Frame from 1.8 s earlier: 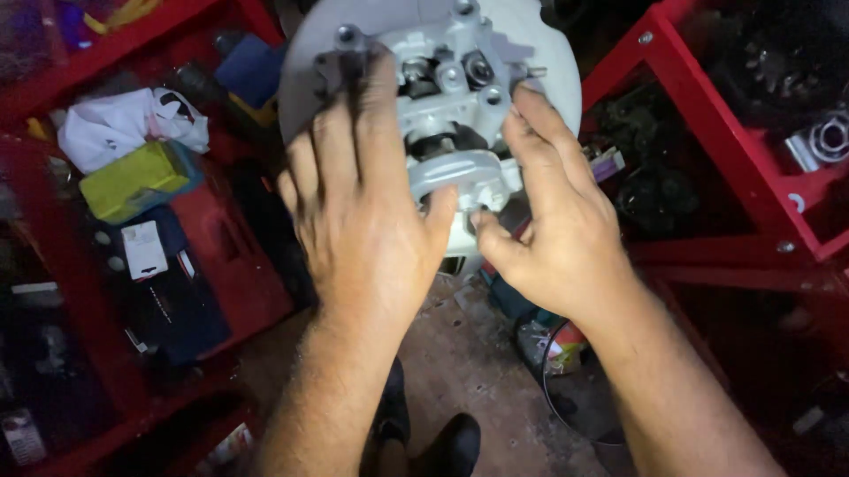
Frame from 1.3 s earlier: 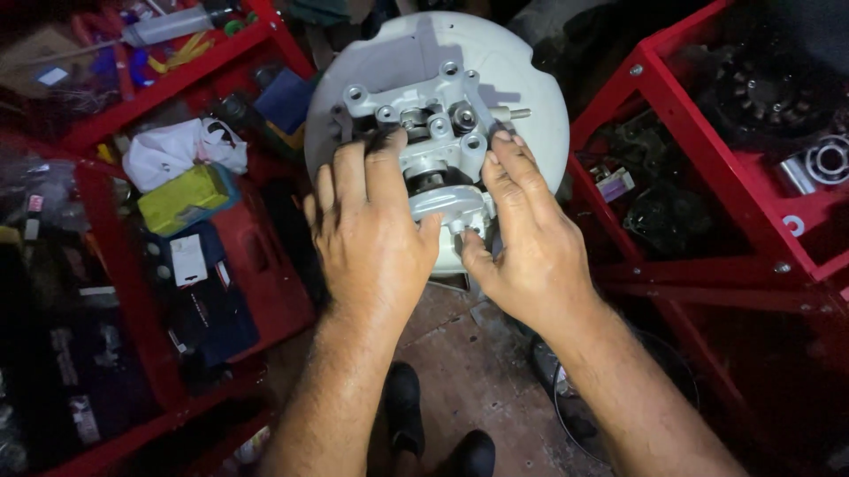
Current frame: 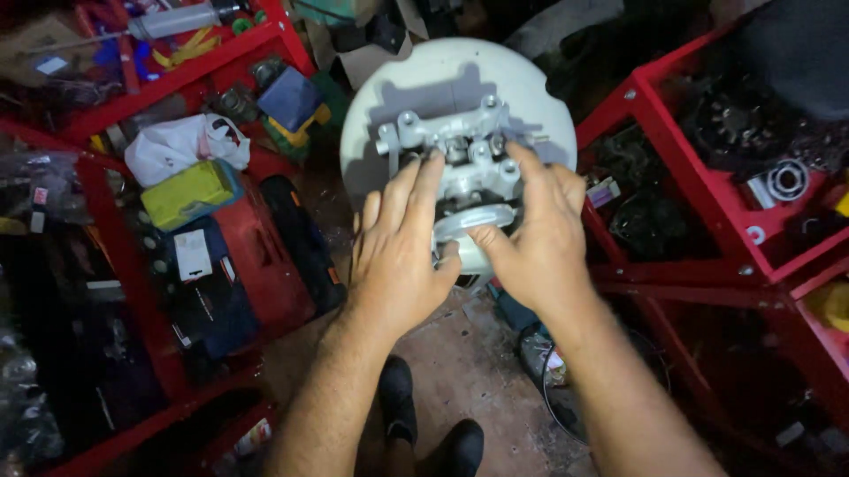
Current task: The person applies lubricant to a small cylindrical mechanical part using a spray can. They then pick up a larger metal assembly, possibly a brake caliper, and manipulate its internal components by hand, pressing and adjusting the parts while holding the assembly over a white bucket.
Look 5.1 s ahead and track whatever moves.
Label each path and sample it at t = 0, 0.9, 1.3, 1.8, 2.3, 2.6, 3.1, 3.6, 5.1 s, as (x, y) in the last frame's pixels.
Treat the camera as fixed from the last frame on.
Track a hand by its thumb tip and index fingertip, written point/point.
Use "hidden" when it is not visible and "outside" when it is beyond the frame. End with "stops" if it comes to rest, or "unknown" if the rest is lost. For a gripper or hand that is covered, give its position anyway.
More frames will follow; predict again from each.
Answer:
silver metal cylinder head assembly: (454, 179) (457, 173) (460, 162) (466, 150) (469, 154) (470, 167) (476, 180) (468, 155) (473, 196)
left hand: (452, 256)/(435, 158) (460, 272)/(438, 181) (453, 218)/(447, 105) (464, 182)/(454, 98) (462, 195)/(451, 104) (447, 209)/(450, 106) (429, 188)/(446, 117) (423, 187)/(436, 90) (456, 218)/(452, 129)
right hand: (467, 228)/(513, 151) (479, 223)/(517, 175) (472, 191)/(505, 149) (479, 193)/(496, 168) (469, 191)/(497, 157) (463, 212)/(518, 175) (501, 243)/(517, 218) (465, 207)/(500, 206) (508, 239)/(513, 163)

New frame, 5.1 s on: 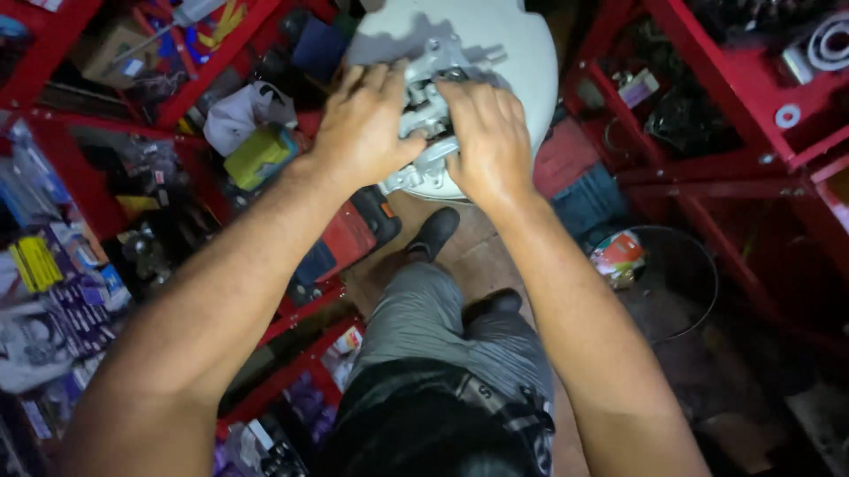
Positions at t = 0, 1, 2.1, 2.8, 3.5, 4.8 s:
silver metal cylinder head assembly: (424, 113) (424, 106) (430, 104) (431, 108) (423, 93) (418, 80)
left hand: (421, 134)/(400, 55) (387, 152)/(412, 56) (389, 147)/(413, 63) (391, 154)/(416, 67) (405, 191)/(406, 50) (413, 174)/(398, 36)
right hand: (459, 146)/(441, 78) (437, 142)/(450, 122) (451, 155)/(472, 127) (447, 138)/(449, 125) (418, 135)/(440, 70) (419, 112)/(429, 48)

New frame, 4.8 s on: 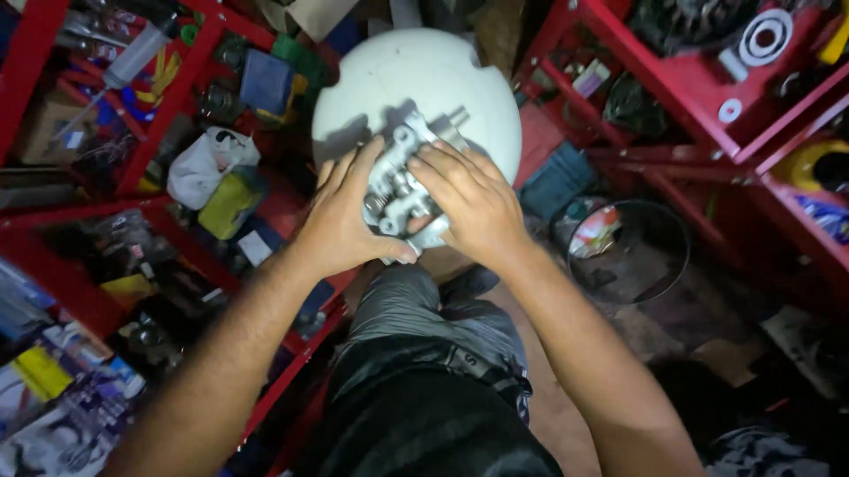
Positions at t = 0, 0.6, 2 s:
left hand: (416, 270)/(374, 140) (371, 244)/(371, 190) (356, 162)/(367, 132)
right hand: (416, 231)/(410, 164) (495, 206)/(471, 186) (455, 230)/(452, 213)

